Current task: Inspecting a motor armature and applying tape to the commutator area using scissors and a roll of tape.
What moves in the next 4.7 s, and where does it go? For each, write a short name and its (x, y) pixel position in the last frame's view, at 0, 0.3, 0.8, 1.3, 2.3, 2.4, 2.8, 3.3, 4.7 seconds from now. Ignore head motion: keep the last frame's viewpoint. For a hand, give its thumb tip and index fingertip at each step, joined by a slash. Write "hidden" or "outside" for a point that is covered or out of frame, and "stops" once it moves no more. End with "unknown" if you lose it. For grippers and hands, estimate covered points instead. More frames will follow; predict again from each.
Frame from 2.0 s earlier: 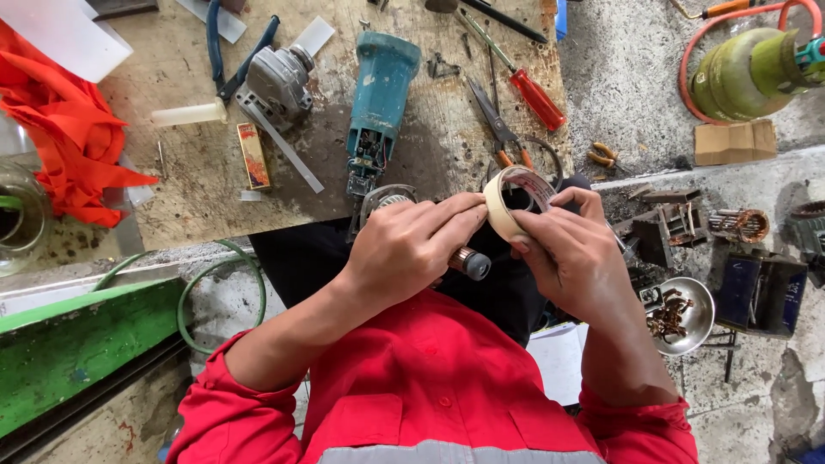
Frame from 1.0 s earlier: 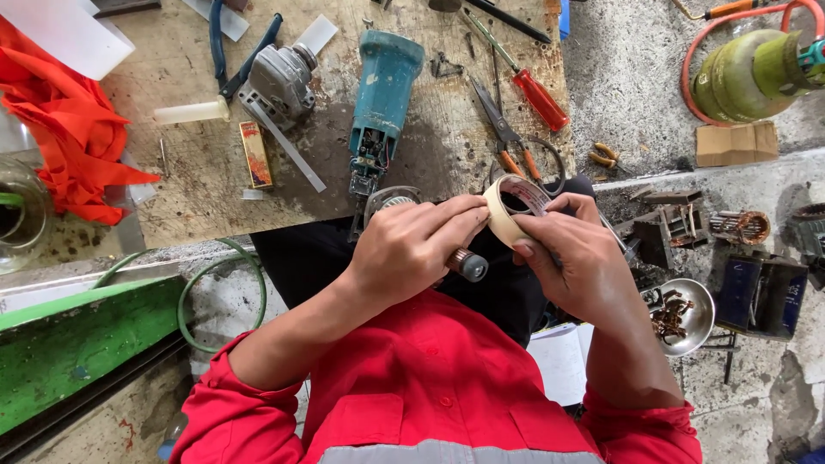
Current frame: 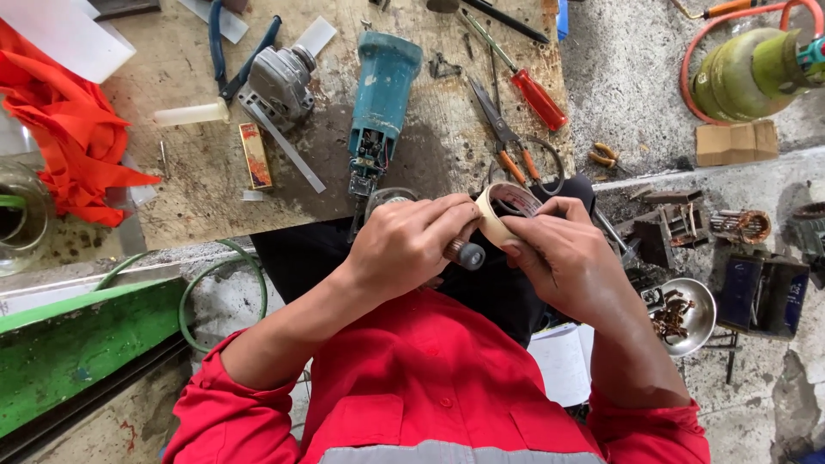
right hand: (509, 240)/(496, 218) (506, 242)/(493, 219) (503, 247)/(492, 225) (502, 251)/(490, 227) (501, 255)/(495, 232) (507, 254)/(499, 232) (507, 252)/(497, 228) stops

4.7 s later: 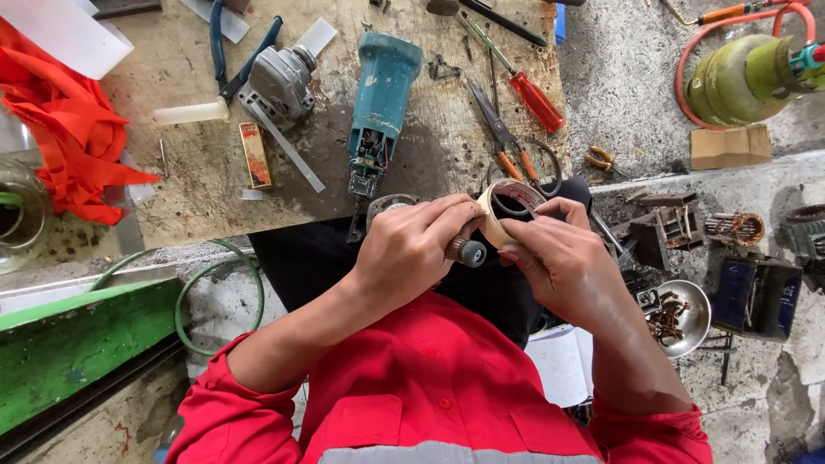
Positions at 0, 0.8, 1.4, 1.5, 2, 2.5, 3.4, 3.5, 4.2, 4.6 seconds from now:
metal motor armature: (433, 237) (430, 237) (432, 248) (429, 252) (447, 270) (449, 301) (441, 254) (441, 256) (431, 262) (432, 271)
roll of cream masking tape: (514, 214) (515, 224) (520, 251) (518, 256) (540, 234) (525, 263) (522, 237) (520, 239) (495, 255) (498, 272)
left hand: (473, 219)/(480, 210) (477, 227)/(481, 217) (477, 242)/(478, 245) (475, 248)/(473, 250) (470, 272)/(480, 235) (480, 310)/(479, 309) (484, 225)/(474, 238) (486, 225)/(472, 244) (463, 256)/(456, 257) (468, 270)/(457, 266)
right hand: (502, 246)/(495, 220) (516, 251)/(503, 232) (504, 272)/(485, 224) (509, 280)/(487, 236) (524, 256)/(515, 212) (518, 298)/(493, 254) (477, 251)/(521, 202) (470, 249)/(508, 217) (489, 272)/(486, 223) (478, 281)/(471, 263)

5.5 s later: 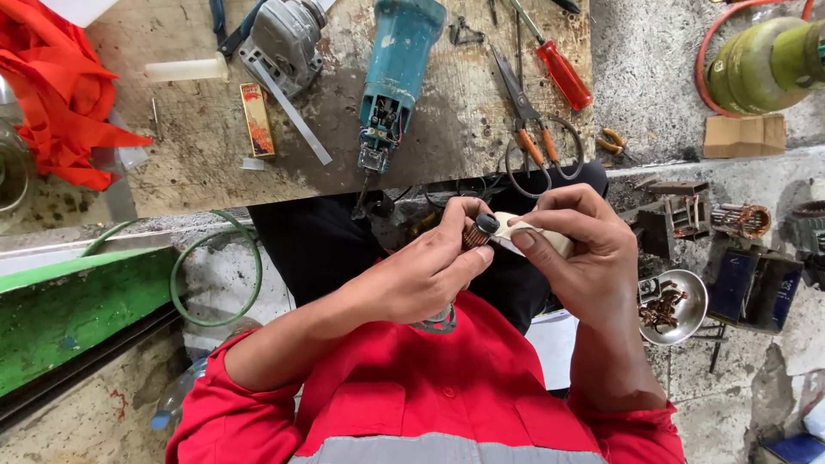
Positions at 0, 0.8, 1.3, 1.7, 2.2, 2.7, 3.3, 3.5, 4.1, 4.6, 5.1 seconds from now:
metal motor armature: (455, 264) (455, 260) (457, 257) (457, 253) (458, 249) (458, 246) stops
roll of cream masking tape: (535, 236) (524, 234) (523, 231) (527, 228) (533, 232) (535, 233) (539, 231) (540, 229) (539, 220) (542, 209) (535, 200)
left hand: (480, 249)/(490, 223) (485, 239)/(489, 216) (488, 234)/(491, 212) (487, 231)/(490, 209) (492, 216)/(493, 216) (489, 211)/(491, 217) (481, 201)/(493, 210) (484, 200)/(497, 215) (487, 197)/(494, 209) (477, 184)/(492, 193) (472, 183)/(500, 188)
right hand: (516, 227)/(518, 216) (499, 219)/(505, 212) (497, 218)/(506, 211) (496, 218)/(507, 207) (499, 223)/(511, 211) (508, 217)/(517, 207) (510, 218)/(517, 208) (507, 216)/(514, 201) (506, 214)/(526, 176) (515, 208)/(540, 175) (515, 200)/(536, 171)

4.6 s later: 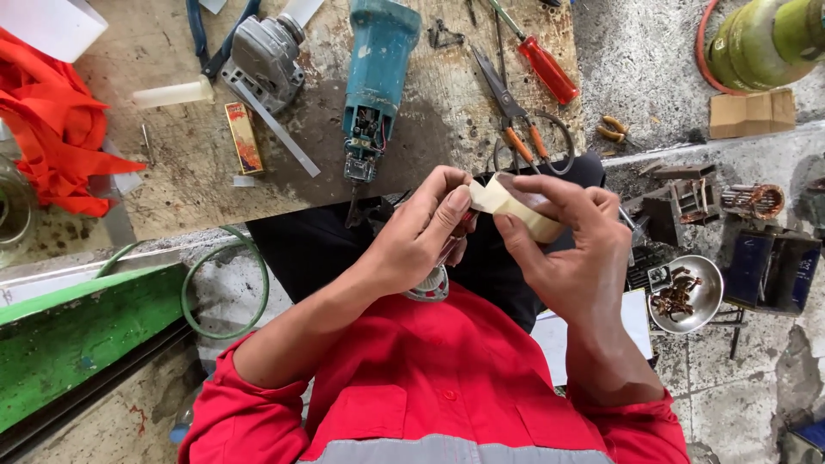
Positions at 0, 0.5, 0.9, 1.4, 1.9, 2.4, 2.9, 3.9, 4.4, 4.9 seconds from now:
roll of cream masking tape: (525, 209) (518, 200) (516, 195) (515, 193) (525, 187) (531, 196) (524, 194) (525, 172) (523, 171) (519, 181)
left hand: (459, 188)/(476, 196) (454, 187)/(484, 190) (453, 188)/(480, 189) (456, 187)/(478, 194) (463, 197)/(474, 185) (470, 211)/(472, 202) (470, 210)/(469, 196) (454, 183)/(455, 193) (458, 186)/(464, 200) (457, 188)/(461, 191)
right hand: (498, 210)/(520, 175) (497, 201)/(516, 172) (487, 196)/(510, 165) (488, 196)/(513, 160) (485, 204)/(509, 176) (482, 213)/(516, 185) (501, 227)/(516, 185) (497, 192)/(542, 150) (487, 193)/(532, 157) (495, 197)/(524, 163)

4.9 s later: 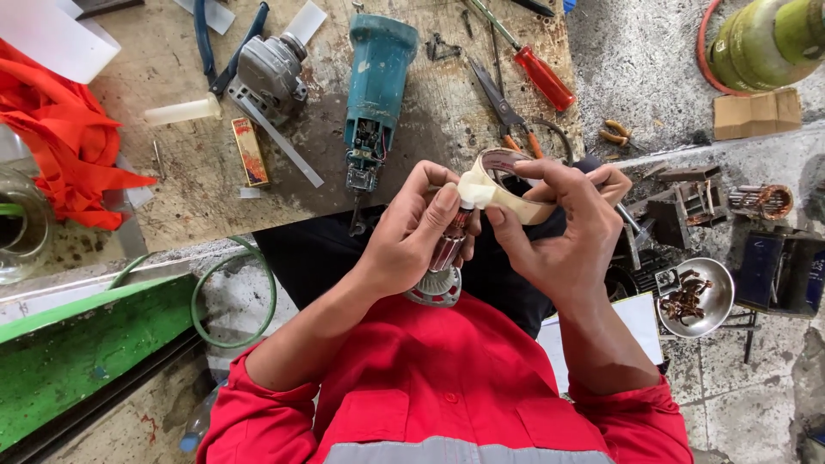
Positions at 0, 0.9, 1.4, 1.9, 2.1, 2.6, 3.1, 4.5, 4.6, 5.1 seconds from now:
metal motor armature: (450, 242) (449, 240) (452, 244) (449, 243) (451, 242) (453, 241) (453, 261) (452, 254) (455, 248) (461, 238)
roll of cream masking tape: (514, 187) (528, 185) (524, 167) (522, 164) (523, 165) (528, 183) (556, 207) (551, 213) (553, 209) (551, 200)
left hand: (454, 195)/(459, 198) (451, 194)/(462, 186) (450, 192)/(471, 192) (446, 185)/(471, 195) (450, 185)/(473, 201) (453, 207)/(470, 231) (492, 290)/(463, 252) (470, 268)/(473, 237) (467, 264)/(476, 229) (468, 220)/(478, 206)
right hand: (491, 203)/(519, 170) (507, 219)/(543, 179) (497, 206)/(551, 160) (491, 195)/(547, 162) (491, 194)/(543, 161) (480, 211)/(501, 193) (508, 244)/(523, 239) (491, 248)/(528, 245) (492, 242)/(530, 241) (507, 231)/(518, 220)

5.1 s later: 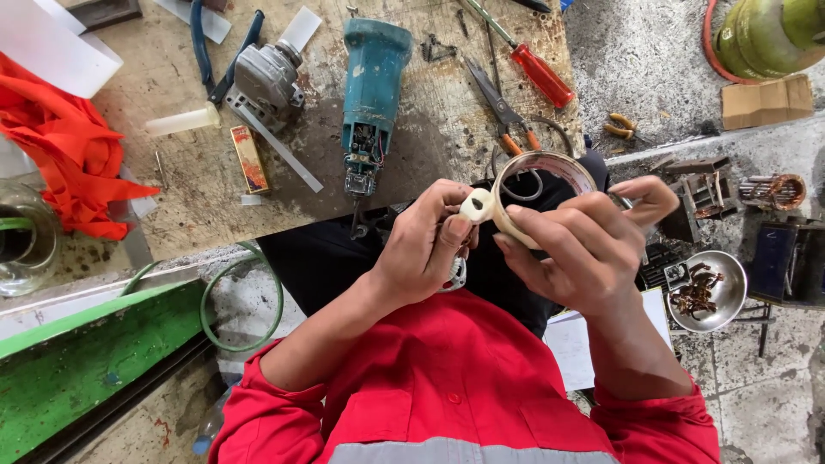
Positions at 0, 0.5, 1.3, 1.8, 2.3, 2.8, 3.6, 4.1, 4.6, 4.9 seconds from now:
roll of cream masking tape: (544, 200) (543, 199) (537, 207) (534, 198) (536, 212) (546, 198) (558, 179) (558, 187) (546, 189) (543, 191)
left hand: (461, 222)/(473, 207) (470, 212)/(474, 191) (469, 205)/(458, 140) (461, 199)/(469, 185) (483, 227)/(476, 192) (470, 213)/(473, 199) (465, 194)/(495, 181) (480, 207)/(496, 162) (466, 192)/(469, 176) (463, 185)/(471, 170)
right hand: (501, 232)/(512, 221) (489, 230)/(513, 219) (478, 238)/(521, 228) (469, 226)/(508, 221) (467, 235)/(508, 234) (494, 229)/(535, 234) (483, 196)/(538, 208) (484, 204)/(536, 212) (510, 210)/(529, 212) (507, 205)/(536, 207)

